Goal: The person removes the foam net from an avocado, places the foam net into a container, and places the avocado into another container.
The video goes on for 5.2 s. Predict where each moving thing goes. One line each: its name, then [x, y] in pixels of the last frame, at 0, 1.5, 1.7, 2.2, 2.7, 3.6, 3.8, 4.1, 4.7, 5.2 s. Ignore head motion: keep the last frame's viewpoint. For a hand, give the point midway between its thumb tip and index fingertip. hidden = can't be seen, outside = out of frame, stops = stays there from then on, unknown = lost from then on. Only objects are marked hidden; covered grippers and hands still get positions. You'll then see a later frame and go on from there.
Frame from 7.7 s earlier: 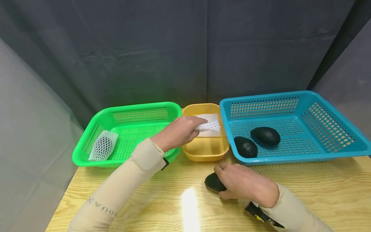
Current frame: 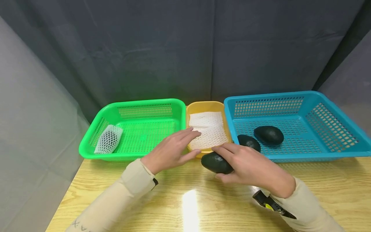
dark green avocado: [218, 163] [241, 137] [246, 135] [264, 134] [270, 135] [270, 140] [270, 140] [271, 141] [271, 143] [271, 146]
left hand: [205, 142] [234, 140] [238, 139] [246, 139] [250, 140] stops
right hand: [219, 161] [240, 135] [246, 133] [263, 133] [272, 134] [269, 141] [270, 142] [271, 143] [273, 145] [273, 146]

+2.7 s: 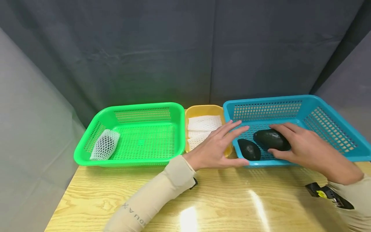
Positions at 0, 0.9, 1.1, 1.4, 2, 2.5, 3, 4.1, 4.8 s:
dark green avocado: [271, 140] [271, 144] [270, 144] [271, 145] [271, 148] [271, 150] [271, 150] hidden hidden
left hand: [251, 145] [252, 146] [252, 147] [252, 147] [252, 147] [251, 146] [246, 145] [224, 141] [197, 130]
right hand: [273, 138] [269, 145] [270, 146] [271, 147] [273, 149] [273, 150] [271, 147] [241, 135] [221, 135]

